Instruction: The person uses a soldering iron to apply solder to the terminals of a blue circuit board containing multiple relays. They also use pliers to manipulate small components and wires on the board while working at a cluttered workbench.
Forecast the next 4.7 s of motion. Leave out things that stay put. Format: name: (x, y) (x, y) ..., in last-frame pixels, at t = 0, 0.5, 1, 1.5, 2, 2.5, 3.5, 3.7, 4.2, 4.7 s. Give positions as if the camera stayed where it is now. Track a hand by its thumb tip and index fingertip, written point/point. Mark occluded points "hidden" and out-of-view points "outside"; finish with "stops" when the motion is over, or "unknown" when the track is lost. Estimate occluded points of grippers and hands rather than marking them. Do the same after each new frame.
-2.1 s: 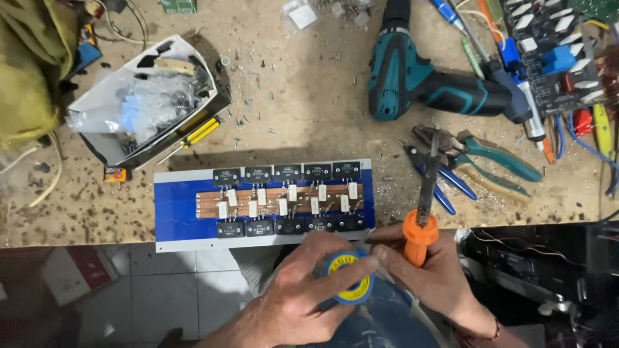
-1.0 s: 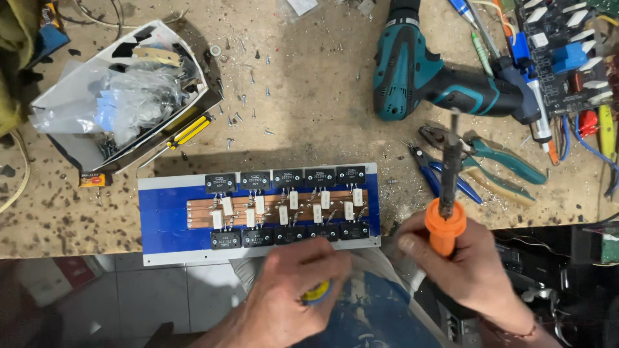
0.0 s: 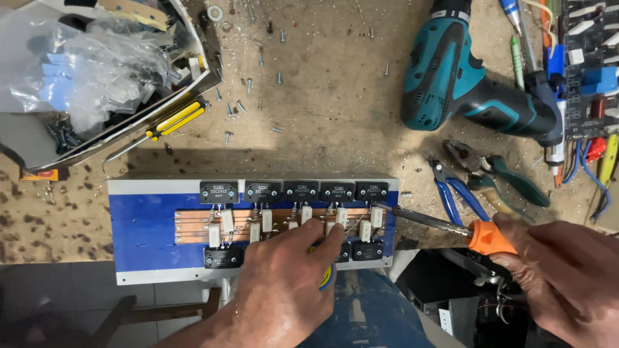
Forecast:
orange-handled soldering iron: (486, 238) (482, 234) (485, 222) (486, 222) (486, 224) (487, 224) (495, 221) (490, 220) (485, 223) (484, 223)
blue and yellow solder spool: (325, 274) (327, 272) (330, 273) (333, 272) (333, 270) (334, 268) (327, 271) (330, 268) (332, 267) (336, 265)
right hand: (505, 270)/(500, 216) (504, 257)/(496, 212) (512, 239)/(499, 203) (517, 250)/(505, 202) (513, 257)/(502, 207) (514, 260)/(505, 207) (521, 253)/(512, 204) (525, 258)/(509, 205) (518, 256)/(503, 204) (515, 255)/(501, 206)

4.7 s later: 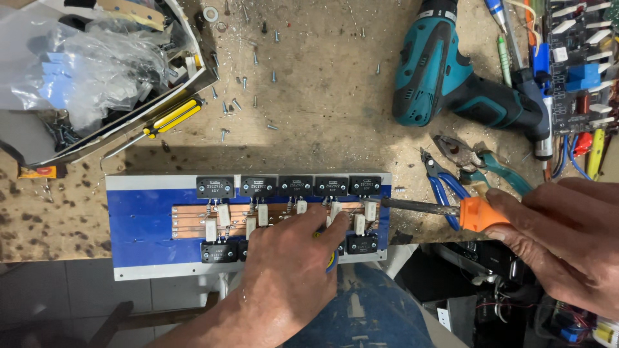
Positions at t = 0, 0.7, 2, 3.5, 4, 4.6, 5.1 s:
orange-handled soldering iron: (474, 214) (474, 218) (463, 224) (457, 242) stops
blue and yellow solder spool: (331, 258) (312, 273) (320, 267) (322, 266) (326, 264) hidden hidden
left hand: (331, 268)/(343, 215) (311, 272)/(328, 227) (319, 274)/(333, 222) (320, 272)/(333, 222) (326, 274)/(336, 221) (320, 263)/(334, 223) (320, 262)/(334, 224)
right hand: (504, 244)/(489, 196) (502, 259)/(491, 203) (495, 258)/(482, 211) (504, 294)/(479, 240) (507, 284)/(481, 246) (500, 294)/(476, 244) (502, 293)/(476, 246)

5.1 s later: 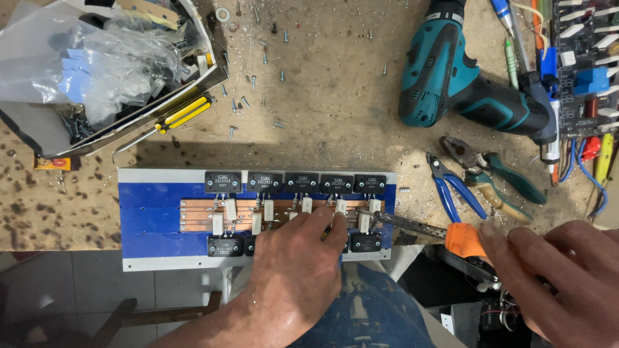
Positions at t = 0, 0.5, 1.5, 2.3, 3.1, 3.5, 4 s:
orange-handled soldering iron: (461, 239) (460, 240) (460, 239) (508, 233) (575, 228) (583, 238) (575, 236)
blue and yellow solder spool: hidden hidden hidden (304, 235) (314, 112) stops
left hand: (325, 255)/(340, 218) (323, 256)/(337, 220) (328, 245)/(337, 225) (305, 212)/(316, 190) (410, 203)/(448, 177) (383, 209)/(422, 164) (517, 266)/(493, 305)
right hand: (507, 291)/(481, 243) (502, 294)/(483, 237) (510, 282)/(481, 248) (533, 229)/(533, 274) (565, 244)/(577, 240) (570, 250)/(583, 249) (563, 248)/(578, 249)

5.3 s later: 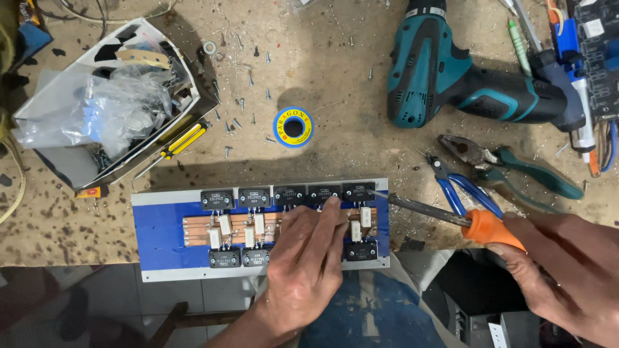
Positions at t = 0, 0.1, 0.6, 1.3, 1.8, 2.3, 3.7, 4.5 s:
orange-handled soldering iron: (479, 226) (476, 225) (476, 229) (472, 229) (468, 223) (465, 224) (465, 223) (460, 227)
left hand: (342, 222)/(334, 201) (343, 220)/(331, 199) (340, 223)/(330, 198) (337, 222)/(332, 198) (352, 217)/(340, 196) (351, 210)/(341, 193) stops
right hand: (502, 259)/(499, 220) (500, 261)/(498, 222) (503, 266)/(506, 226) (495, 264)/(499, 227) (493, 263)/(495, 214) (505, 273)/(492, 217) (503, 266)/(490, 211) (503, 292)/(478, 222)

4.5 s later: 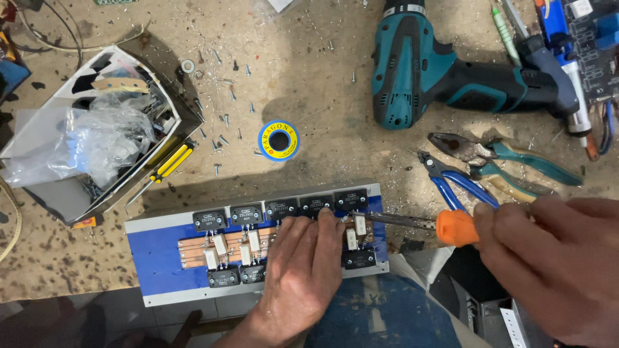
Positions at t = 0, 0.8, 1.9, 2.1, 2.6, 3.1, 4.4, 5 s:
orange-handled soldering iron: (453, 227) (447, 226) (462, 214) (490, 205) (517, 207) hidden (519, 193) outside
left hand: (343, 225)/(331, 211) (341, 229)/(334, 211) (337, 239)/(339, 215) (332, 233)/(337, 213) (339, 231)/(337, 213) (344, 235)/(337, 213) (328, 230)/(325, 214) (346, 231)/(337, 214)
right hand: (501, 291)/(470, 223) (507, 265)/(466, 226) (517, 263)/(490, 205) (533, 224)/(527, 184) (549, 231)/(555, 194) unknown

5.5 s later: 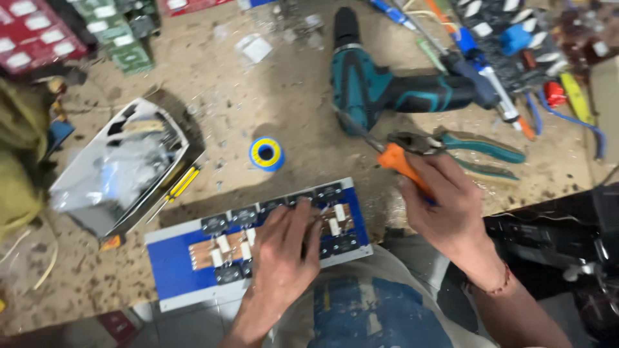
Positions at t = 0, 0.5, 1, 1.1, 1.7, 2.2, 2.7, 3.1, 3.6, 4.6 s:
orange-handled soldering iron: (393, 158) (350, 154) (353, 148) stops
blue-handled flush cutters: (421, 172) (421, 172) (421, 172) (421, 172) (421, 172) (421, 172) (419, 177) (423, 176) (369, 249) (359, 240)
left hand: (316, 220)/(309, 201) (310, 217)/(302, 198) (298, 218)/(291, 200) (300, 219)/(293, 200) (301, 217)/(300, 196) (308, 219)/(297, 202) (313, 221)/(301, 205) (311, 223)/(300, 209) (315, 226)/(296, 208) (313, 226)/(290, 207)
right hand: (408, 176)/(407, 157) (366, 172)/(360, 156) (316, 217)/(316, 214) (316, 216)/(319, 215) (319, 213)/(314, 215) (351, 205)/(341, 194) (437, 195)/(441, 178) (440, 199)/(444, 187) (371, 268)/(379, 282) (360, 252)/(379, 275)

